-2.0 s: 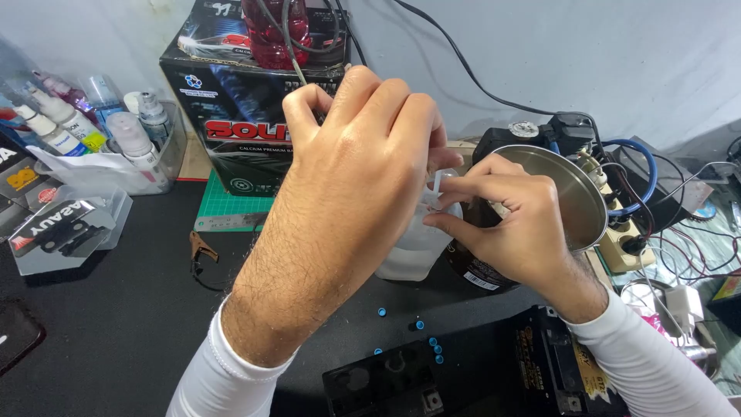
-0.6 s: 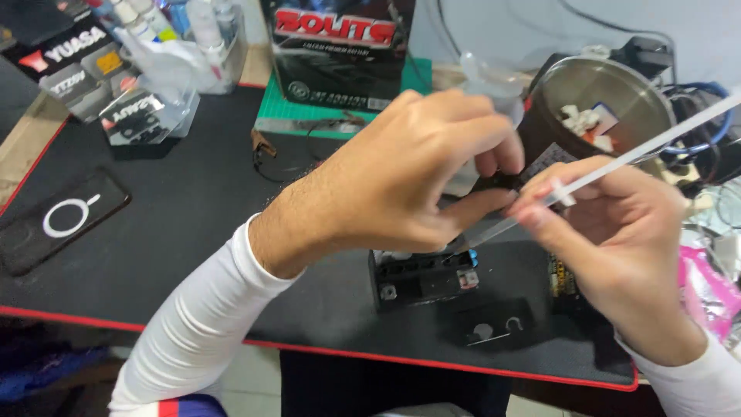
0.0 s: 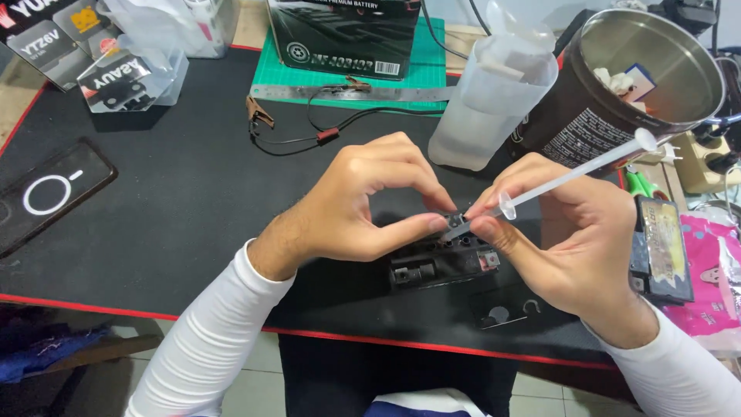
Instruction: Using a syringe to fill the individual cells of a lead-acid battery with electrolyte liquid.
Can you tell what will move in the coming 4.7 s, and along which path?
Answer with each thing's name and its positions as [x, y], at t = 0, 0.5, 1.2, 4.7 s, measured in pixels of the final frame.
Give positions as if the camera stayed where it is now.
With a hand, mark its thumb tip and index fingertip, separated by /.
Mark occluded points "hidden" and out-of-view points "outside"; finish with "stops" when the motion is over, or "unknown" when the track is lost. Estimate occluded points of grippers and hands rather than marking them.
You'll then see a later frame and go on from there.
clear plastic syringe: [507, 205] [487, 212] [461, 211] hidden
left hand: [451, 224]/[448, 214] [433, 201]/[437, 186] [396, 160]/[395, 145] [328, 321]/[364, 298]
right hand: [474, 219]/[497, 205] [459, 224]/[478, 214] [434, 234]/[455, 228] unknown

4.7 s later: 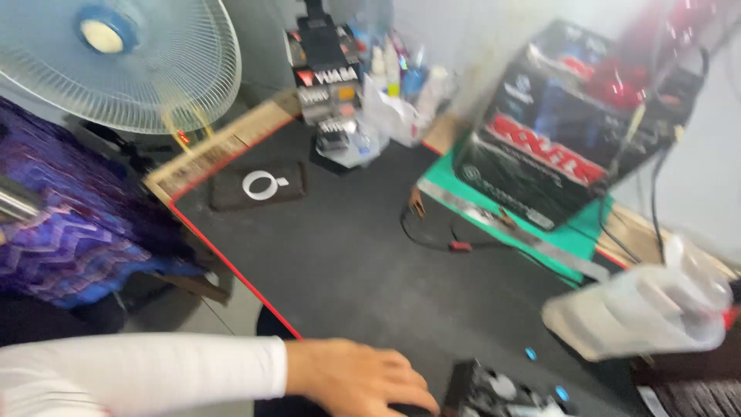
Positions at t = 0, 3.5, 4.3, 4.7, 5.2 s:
left hand: [392, 412]/[430, 414] outside/[463, 389] outside/[518, 385] outside/[538, 416] [537, 416]/[537, 416]

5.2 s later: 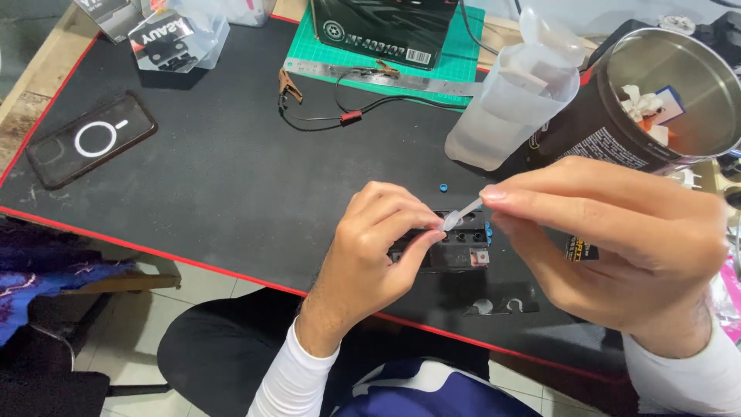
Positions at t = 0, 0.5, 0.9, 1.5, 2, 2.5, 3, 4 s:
clear plastic syringe: [453, 219] [452, 220] [451, 222] [447, 223] [446, 224] [443, 227] [443, 228] [434, 229]
right hand: [494, 202]/[494, 200] [502, 209]/[485, 212] [511, 210]/[467, 220] [498, 218]/[454, 220] [485, 226]/[450, 225] [445, 218]/[440, 209] [440, 226]/[445, 213] [428, 227]/[430, 216]

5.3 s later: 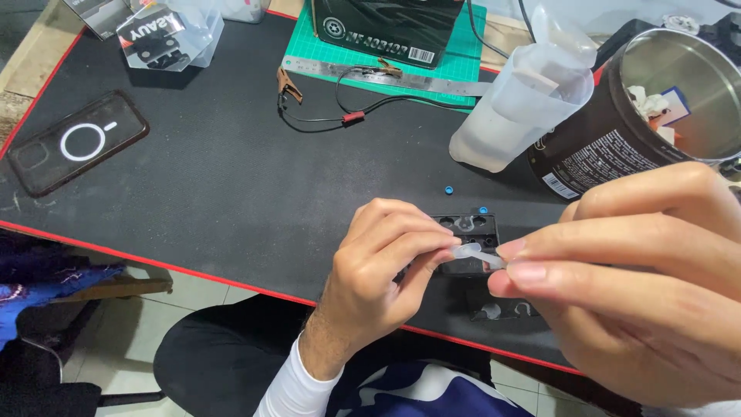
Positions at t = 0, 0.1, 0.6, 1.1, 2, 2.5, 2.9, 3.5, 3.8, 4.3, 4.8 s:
clear plastic syringe: [467, 250] [468, 249] [473, 244] [475, 235] [456, 230] [460, 243] [451, 244] [450, 243] [450, 241] [461, 245] [479, 256]
right hand: [529, 261]/[511, 274] [513, 252]/[512, 257] [521, 243]/[516, 250] [513, 224]/[527, 226] [474, 232]/[472, 227] [477, 248]/[478, 239] [468, 246]/[467, 241] [464, 246]/[464, 242] [469, 244]/[464, 244] [501, 261]/[508, 268] [544, 290]/[549, 309]

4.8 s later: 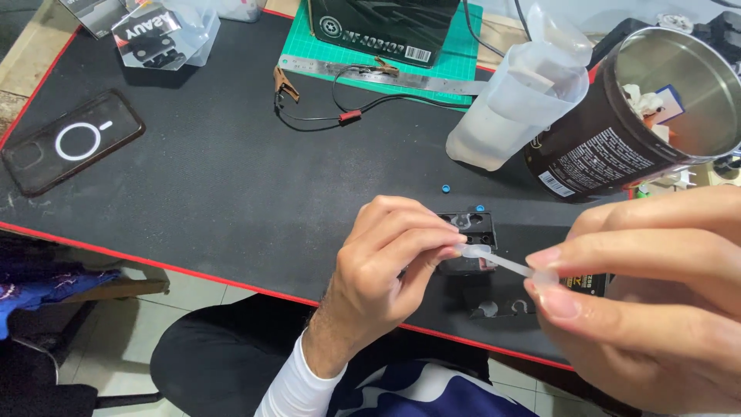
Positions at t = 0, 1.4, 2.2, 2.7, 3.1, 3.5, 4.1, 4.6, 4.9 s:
clear plastic syringe: [477, 251] [460, 228] [609, 174] outside [612, 31] [588, 46] [598, 45] [606, 45] [606, 45]
left hand: [453, 242]/[456, 242] [447, 230]/[447, 227] [606, 169]/[605, 163] [649, 36]/[641, 16] [593, 59]/[584, 48] [570, 70]/[563, 61] [559, 74]/[553, 69] stops
right hand: [542, 284]/[547, 302] [488, 228]/[481, 221] [651, 196]/[683, 167] outside [625, 17]/[635, 11] [613, 23]/[616, 20] [657, 10]/outside outside outside

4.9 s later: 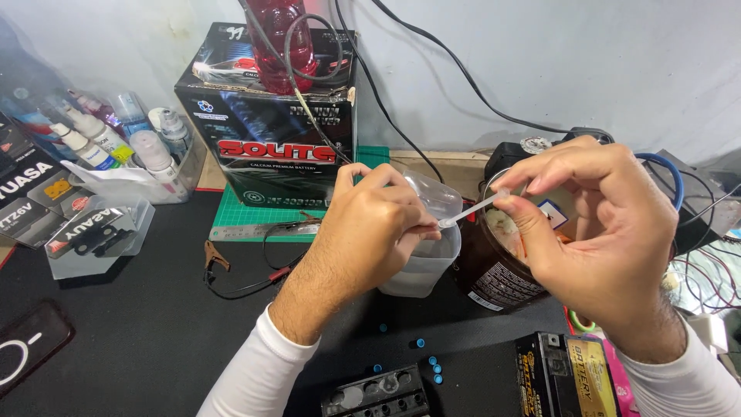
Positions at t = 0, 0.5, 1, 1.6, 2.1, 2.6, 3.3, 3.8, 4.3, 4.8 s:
right hand: [497, 191]/[542, 189] [500, 190]/[542, 187] [492, 195]/[527, 177] [469, 199]/[465, 178] [462, 195]/[461, 194] [478, 180]/[483, 187] [481, 179]/[486, 186] [481, 179]/[485, 186] [467, 194]/[469, 176] [460, 198]/[465, 200]

